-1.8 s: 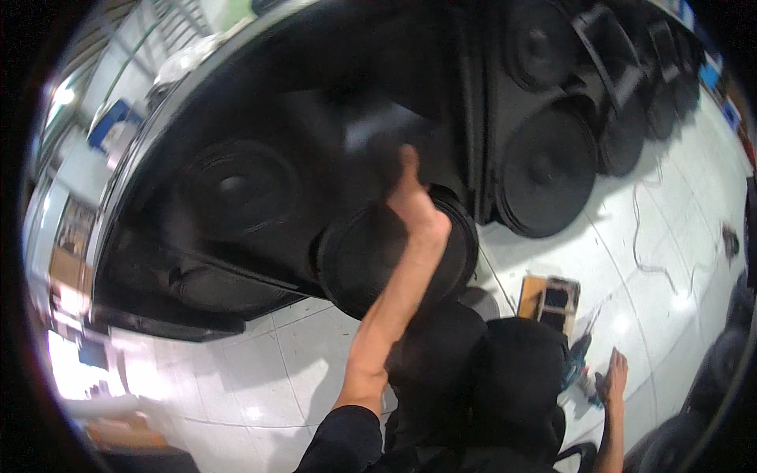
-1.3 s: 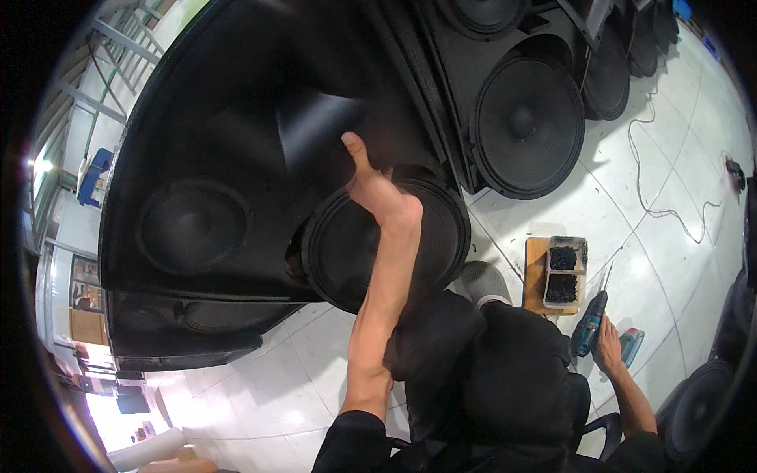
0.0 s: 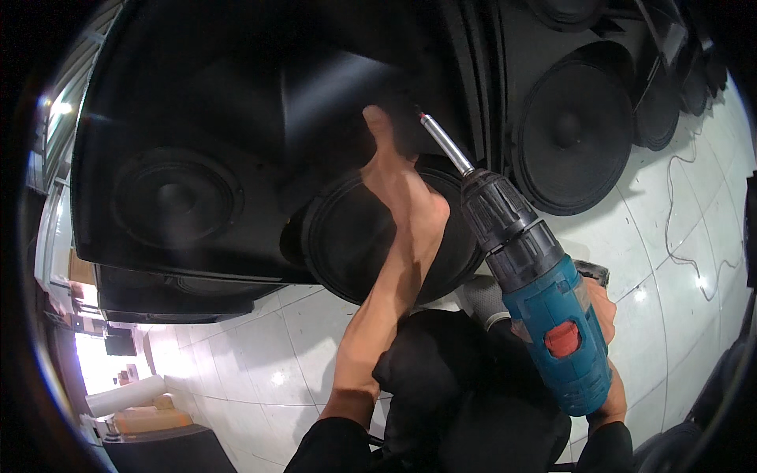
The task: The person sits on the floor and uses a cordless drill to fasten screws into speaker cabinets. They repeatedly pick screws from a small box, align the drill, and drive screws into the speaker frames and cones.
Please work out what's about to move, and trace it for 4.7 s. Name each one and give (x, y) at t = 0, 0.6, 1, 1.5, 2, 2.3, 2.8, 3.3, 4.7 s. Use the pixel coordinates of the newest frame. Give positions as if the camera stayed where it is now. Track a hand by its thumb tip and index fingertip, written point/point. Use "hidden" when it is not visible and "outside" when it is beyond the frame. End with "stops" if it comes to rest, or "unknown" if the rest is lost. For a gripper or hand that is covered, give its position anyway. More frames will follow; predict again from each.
teal cordless drill: (544, 302) (548, 288) (546, 284) (544, 268) (549, 247) (625, 370) (653, 387) (660, 370) hidden
left hand: (381, 113)/(408, 122) (384, 113)/(392, 128) (388, 115)/(389, 126) (382, 115)/(402, 132) (396, 113)/(393, 115) (448, 138)/(424, 143) (532, 324)/(538, 316) (564, 326)/(565, 322) (568, 326)/(574, 321)
right hand: (517, 315)/(539, 281) (521, 307)/(547, 269) (504, 313)/(528, 276) (514, 296)/(546, 269) (534, 284)/(557, 253) (606, 358)/(626, 332) (628, 381)/(629, 374) (623, 387)/(618, 380) (629, 380)/(624, 374)

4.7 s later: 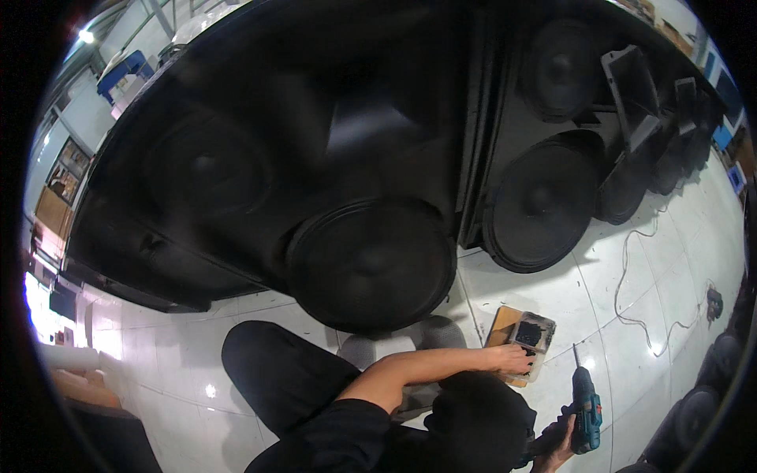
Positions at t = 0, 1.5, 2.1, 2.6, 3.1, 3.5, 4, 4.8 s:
teal cordless drill: (584, 412) (573, 416) (571, 416) (570, 422) (576, 422) (575, 422) (572, 421) (570, 424)
left hand: (513, 371)/(519, 367) (507, 365)/(509, 363) (505, 364)/(505, 362) (517, 363)/(524, 360) (524, 353)/(530, 356) (522, 350)/(522, 356) (523, 357)/(513, 350) (523, 359)/(514, 350)
right hand: (573, 414)/(568, 410) (558, 416)/(558, 414) (557, 417)/(558, 414) (557, 420)/(561, 417) (562, 419)/(564, 415) (560, 420)/(565, 415) (558, 421)/(562, 415) (555, 425)/(560, 419)

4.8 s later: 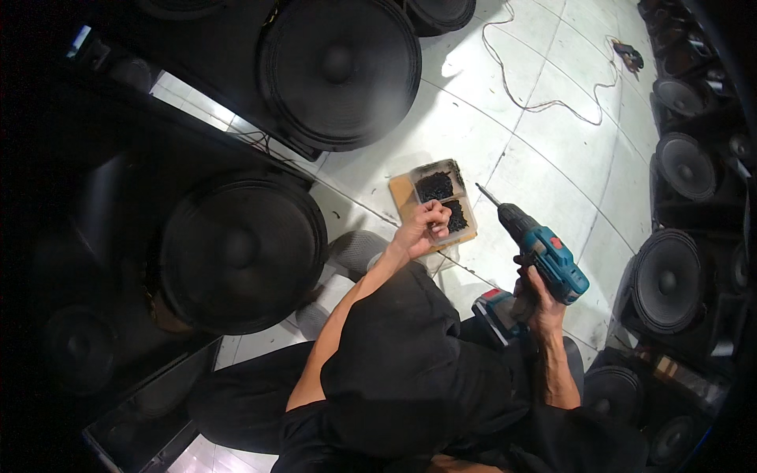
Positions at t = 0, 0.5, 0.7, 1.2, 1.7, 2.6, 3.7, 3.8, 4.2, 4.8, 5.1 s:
teal cordless drill: (545, 258) (545, 269) (541, 269) (534, 263) (531, 217) (357, 75) hidden hidden hidden (285, 14) (520, 176)
handful of black screws: (435, 222) (392, 193) (388, 195) (378, 200) (298, 169) (53, 179) (187, 153) (195, 151) (239, 157) (186, 170) (144, 214)
left hand: (447, 219)/(431, 217) (390, 169)/(400, 167) (384, 176)/(397, 176) (393, 186)/(399, 184) (278, 118)/(309, 121) unknown
right hand: (528, 269)/(531, 256) (532, 297)/(516, 267) (526, 297)/(512, 265) (516, 294)/(507, 270) (516, 248)/(515, 203) (317, 250)/(343, 58) unknown

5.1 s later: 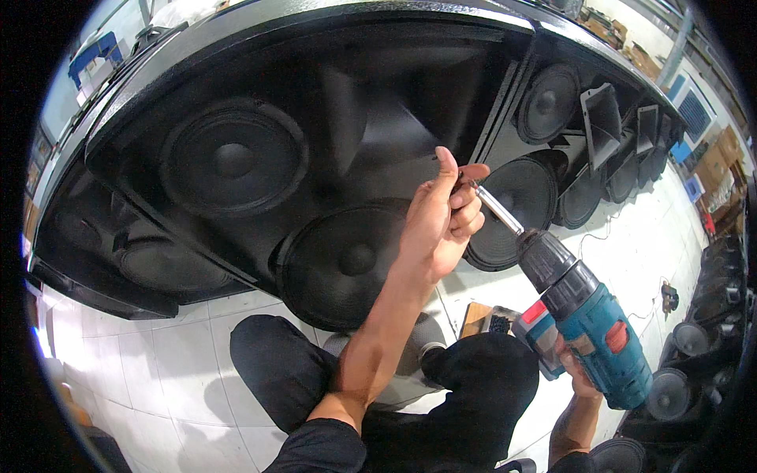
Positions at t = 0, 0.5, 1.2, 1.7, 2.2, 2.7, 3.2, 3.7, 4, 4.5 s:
teal cordless drill: (588, 325) (584, 322) (584, 243) (584, 238) (596, 234) (594, 196) (589, 189) (579, 292) (571, 317) (546, 339)
handful of black screws: (457, 199) (467, 205) (480, 122) (479, 122) (460, 177) (455, 221) (451, 220) (446, 236) (458, 243) (456, 254)
left hand: (434, 152)/(485, 171) (461, 155)/(502, 185) (482, 78)/(513, 80) (480, 80)/(510, 80) (458, 151)/(474, 153) (452, 203)/(452, 204) (440, 199)/(452, 196) (440, 211)/(454, 218) (460, 213)/(470, 222) (457, 240)/(461, 236)
right hand: (543, 361)/(588, 320) (539, 358)/(581, 316) (545, 263)/(565, 230) (552, 257)/(568, 231) (562, 248)/(570, 227) (562, 212)/(566, 196) (560, 210)/(572, 186) (553, 313)/(563, 293) (547, 334)/(556, 313) (513, 364)/(536, 341)

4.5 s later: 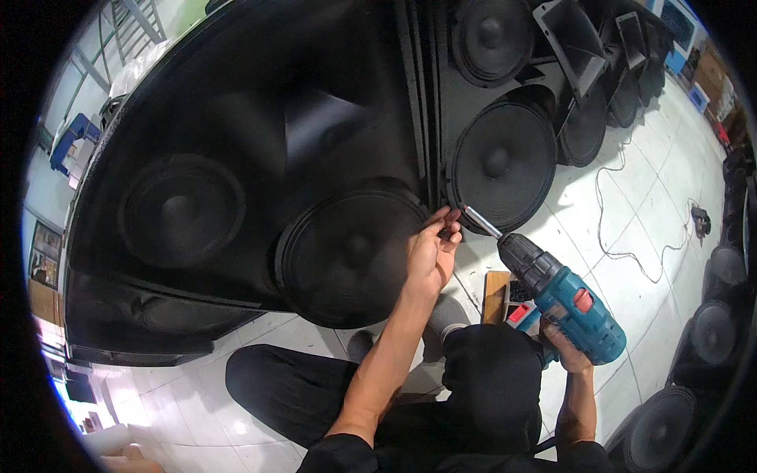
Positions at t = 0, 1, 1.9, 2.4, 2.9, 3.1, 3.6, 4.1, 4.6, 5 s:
teal cordless drill: (568, 305) (565, 312) (568, 307) (547, 254) (533, 226) (530, 222) (533, 210) (537, 204) (531, 198) (527, 190)
handful of black screws: (445, 232) (447, 234) (447, 233) (419, 157) (405, 144) (401, 144) (402, 176) (414, 208) (409, 209) (405, 205)
left hand: (442, 216)/(446, 211) (449, 211)/(464, 208) (451, 206)/(468, 207) (408, 124)/(434, 123) (396, 110)/(415, 106) (392, 109)/(410, 106) (394, 156)/(401, 152) (407, 194)/(409, 190) (397, 193)/(406, 188) (393, 189)/(405, 181)
right hand: (533, 340)/(557, 308) (543, 345)/(558, 316) (542, 334)/(557, 315) (503, 288)/(528, 265) (510, 254)/(515, 237) (505, 251)/(512, 233) (504, 237)/(503, 220) (503, 231)/(503, 216) (507, 226)/(512, 210) (498, 216)/(512, 185)

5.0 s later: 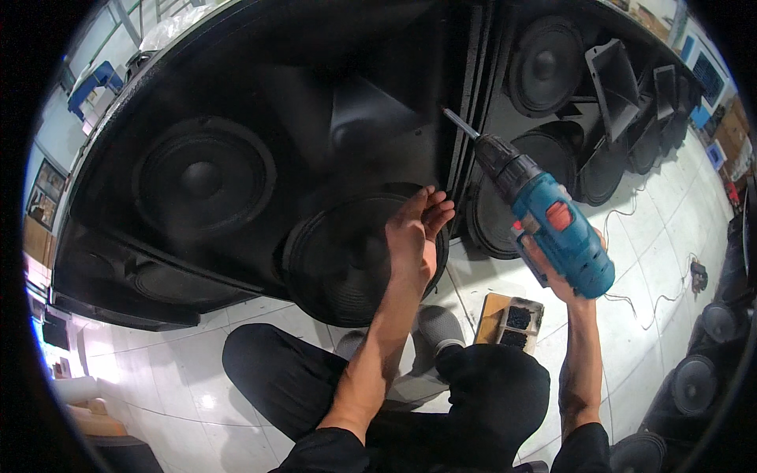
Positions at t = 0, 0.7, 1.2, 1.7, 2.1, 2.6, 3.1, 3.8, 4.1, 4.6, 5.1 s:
teal cordless drill: (551, 222) (561, 253) (558, 317) (551, 316) (486, 317) (477, 303) (475, 304) (470, 292) (457, 294) (522, 324) (530, 350)
handful of black screws: (428, 215) (393, 215) (386, 235) (368, 239) (369, 221) (371, 214) (376, 228) (396, 240) (390, 236) (383, 238) (356, 252)
left hand: (420, 198)/(431, 191) (381, 186)/(398, 184) (371, 203)/(395, 203) (359, 206)/(381, 207) (350, 192)/(371, 186) (349, 184)/(370, 174) (360, 209)/(378, 203) (392, 228)/(393, 219) (383, 225)/(387, 214) (371, 210)/(384, 217) (343, 217)/(370, 218)
right hand: (519, 242)/(537, 215) (530, 278)/(555, 250) (516, 348)/(544, 320) (508, 348)/(534, 325) (466, 320)/(486, 311) (451, 311)/(472, 303) (446, 316)/(467, 306) (448, 304)/(466, 290) (455, 295)/(454, 264) (488, 340)/(522, 314) (492, 377)/(529, 341)

